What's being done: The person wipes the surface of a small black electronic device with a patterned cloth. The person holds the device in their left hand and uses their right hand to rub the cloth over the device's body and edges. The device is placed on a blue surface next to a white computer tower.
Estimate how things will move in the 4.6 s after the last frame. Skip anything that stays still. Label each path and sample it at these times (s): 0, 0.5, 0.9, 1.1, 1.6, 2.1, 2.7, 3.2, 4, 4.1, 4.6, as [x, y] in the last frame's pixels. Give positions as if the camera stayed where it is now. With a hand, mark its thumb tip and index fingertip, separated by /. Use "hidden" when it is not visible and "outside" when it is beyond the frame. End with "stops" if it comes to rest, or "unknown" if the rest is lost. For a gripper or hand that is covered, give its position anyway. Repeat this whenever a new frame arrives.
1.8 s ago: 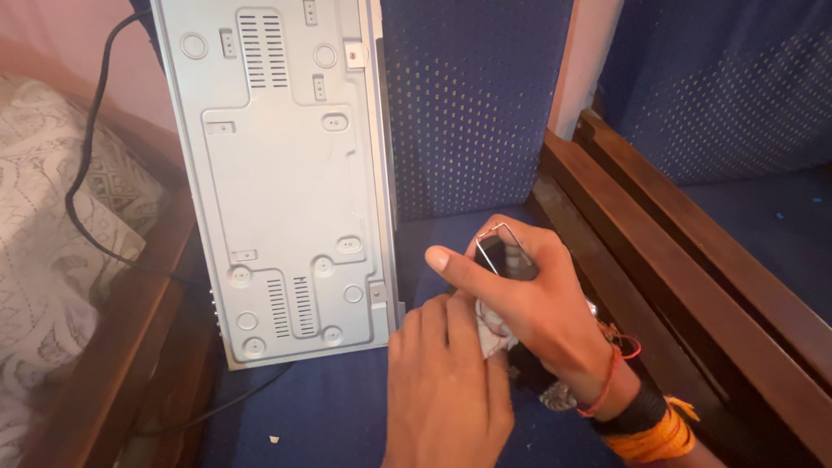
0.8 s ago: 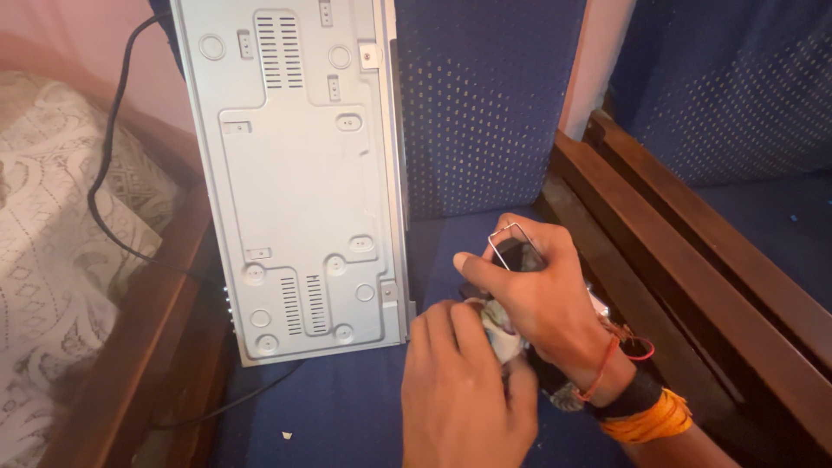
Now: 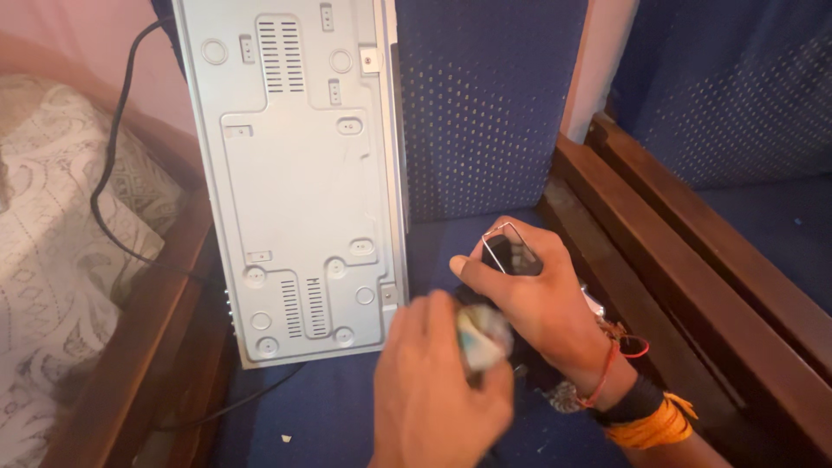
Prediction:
patterned cloth: [481, 337] [479, 361] [527, 395] [511, 364] [464, 334] [437, 304] [474, 304] [463, 309] [474, 308] stops
small black device with wires: [526, 331] [523, 329] [521, 330] [522, 327] [531, 313] [516, 319] [517, 322] [516, 321] [523, 317] stops
left hand: [494, 357]/[459, 321] [499, 374]/[472, 357] [528, 398]/[509, 363] [516, 374]/[492, 354] [485, 345]/[462, 323] [450, 316]/[418, 280] [464, 325]/[461, 286] [448, 335]/[440, 285] [461, 339]/[448, 285] stops
right hand: [456, 264]/[476, 273] [464, 264]/[481, 271] [464, 264]/[481, 271] [463, 261]/[482, 271] [500, 219]/[512, 248] [487, 238]/[498, 256] [474, 243]/[503, 267] [468, 249]/[487, 255] [518, 218]/[494, 225] stops

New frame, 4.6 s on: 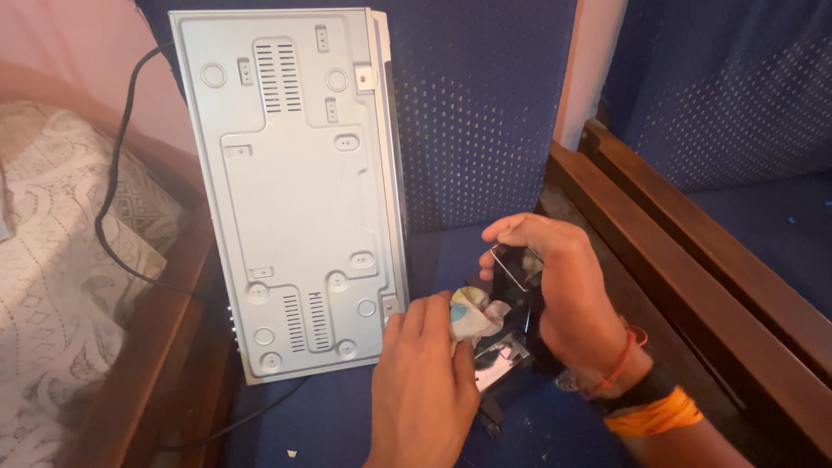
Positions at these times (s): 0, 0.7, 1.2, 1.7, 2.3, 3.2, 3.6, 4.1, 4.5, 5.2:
patterned cloth: [476, 315] [471, 310] [465, 310] [468, 312] [469, 310] [472, 313] [471, 312] [473, 315] [473, 315] [439, 295]
left hand: [465, 347]/[449, 295] [461, 340]/[442, 297] [462, 336]/[441, 293] [463, 342]/[443, 291] [464, 338]/[442, 294] [465, 344]/[444, 297] [466, 339]/[442, 294] [464, 346]/[449, 298] [468, 349]/[450, 326] [442, 321]/[420, 302]
right hand: [514, 231]/[489, 236] [464, 252]/[486, 261] [458, 268]/[475, 243] [457, 265]/[490, 273] [454, 269]/[474, 252] [452, 256]/[477, 275] [452, 259]/[477, 277] [453, 259]/[476, 277] [457, 252]/[474, 273] [454, 262]/[476, 272]

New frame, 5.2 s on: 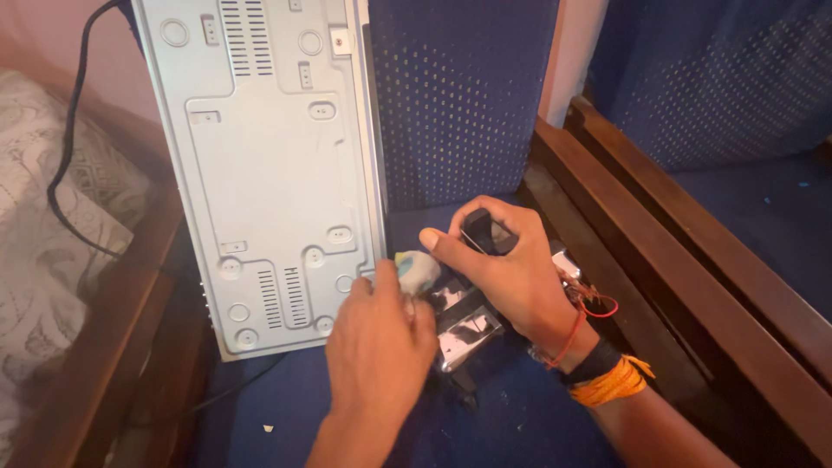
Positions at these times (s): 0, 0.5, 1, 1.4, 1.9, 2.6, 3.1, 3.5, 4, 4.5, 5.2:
patterned cloth: [415, 273] [446, 291] [466, 306] [461, 303] [461, 303] [483, 315] [492, 332] [486, 319] [485, 322] [468, 308] [482, 322]
left hand: [418, 299]/[396, 281] [451, 328]/[424, 305] [473, 340]/[443, 319] [472, 337]/[439, 314] [472, 338]/[440, 319] [483, 345]/[456, 314] [495, 355]/[463, 307] [487, 353]/[454, 315] [486, 353]/[457, 315] [475, 334]/[439, 316] [483, 350]/[446, 307]
right hand: [429, 238]/[452, 248] [429, 239]/[457, 256] [432, 239]/[446, 229] [432, 234]/[460, 255] [436, 237]/[457, 251] [438, 240]/[460, 251] [449, 234]/[468, 251] [427, 259]/[447, 258] [435, 244]/[462, 253] [432, 246]/[458, 252] [442, 241]/[465, 251]

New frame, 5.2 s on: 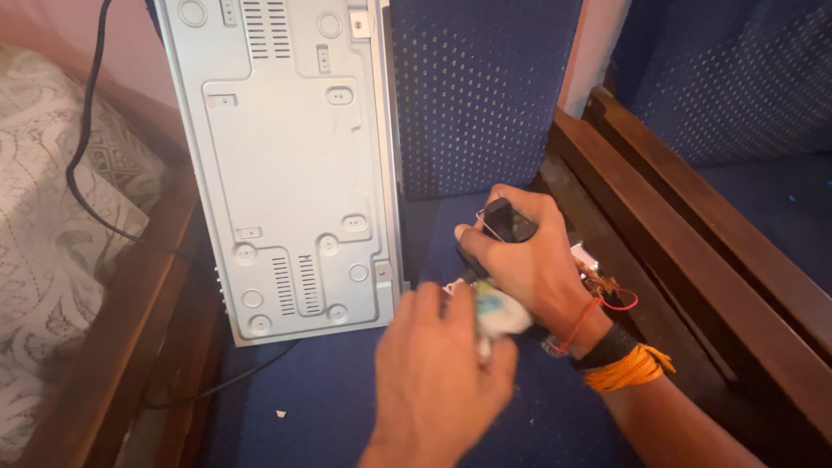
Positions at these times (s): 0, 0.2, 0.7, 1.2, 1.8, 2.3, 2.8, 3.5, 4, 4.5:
patterned cloth: [498, 312] [484, 299] [489, 302] [496, 306] [489, 298] [478, 283] [510, 319] [482, 287] [499, 309] [513, 317]
left hand: [499, 340]/[462, 296] [489, 326]/[457, 309] [489, 332]/[460, 308] [497, 337]/[467, 304] [492, 330]/[459, 315] [483, 310]/[450, 298] [516, 347]/[487, 309] [485, 324]/[451, 298] [498, 341]/[470, 311] [524, 351]/[488, 329]
right hand: [458, 230]/[483, 240] [452, 236]/[477, 239] [486, 167]/[473, 229] [506, 156]/[483, 226] [503, 161]/[486, 230] [492, 172]/[478, 224] [495, 186]/[477, 224] [497, 200]/[481, 227] [492, 187]/[484, 223] [482, 188]/[478, 221]

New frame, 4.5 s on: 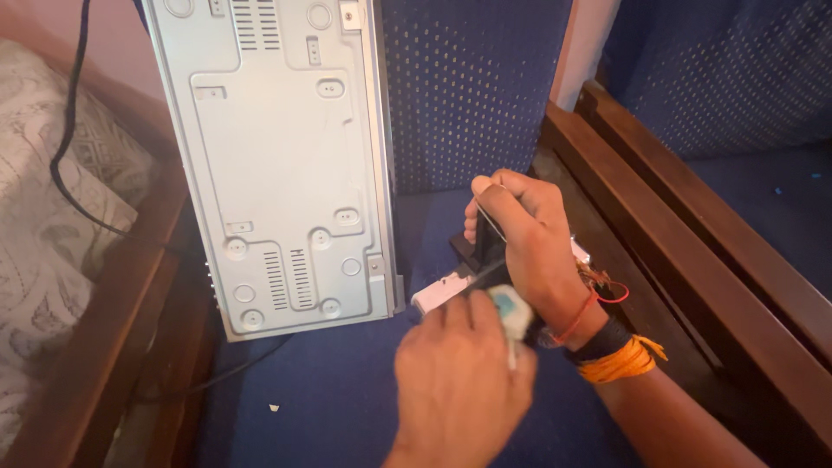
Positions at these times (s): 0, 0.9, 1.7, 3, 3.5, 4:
patterned cloth: [510, 312] [454, 276] [456, 276] [501, 292] [461, 263] [422, 284]
left hand: [521, 346]/[485, 324] [462, 312]/[431, 299] [462, 309]/[433, 299] [486, 319]/[476, 290] [447, 279]/[439, 249] [423, 324]/[401, 309]
right hand: [480, 183]/[475, 216] [482, 183]/[476, 220] [495, 164]/[475, 219] [492, 162]/[473, 216] [487, 166]/[473, 218] [482, 171]/[467, 223]

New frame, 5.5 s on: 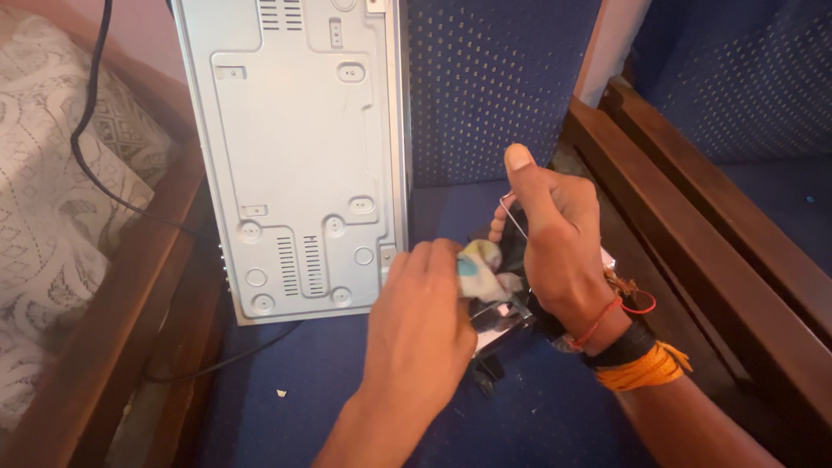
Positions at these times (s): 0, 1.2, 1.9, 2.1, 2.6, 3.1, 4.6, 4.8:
patterned cloth: [481, 270] [473, 281] [458, 254] [473, 266] [468, 257] [479, 264] [471, 269] [475, 271]
left hand: [449, 301]/[455, 262] [441, 308]/[443, 274] [436, 283]/[432, 256] [444, 301]/[445, 267] [444, 283]/[442, 259] [449, 294]/[448, 264] [452, 312]/[445, 275] [458, 318]/[445, 274]
right hand: [521, 153]/[504, 219] [520, 150]/[497, 210] [506, 159]/[491, 206] [512, 158]/[499, 212] [501, 162]/[489, 208] [516, 153]/[502, 210] stops

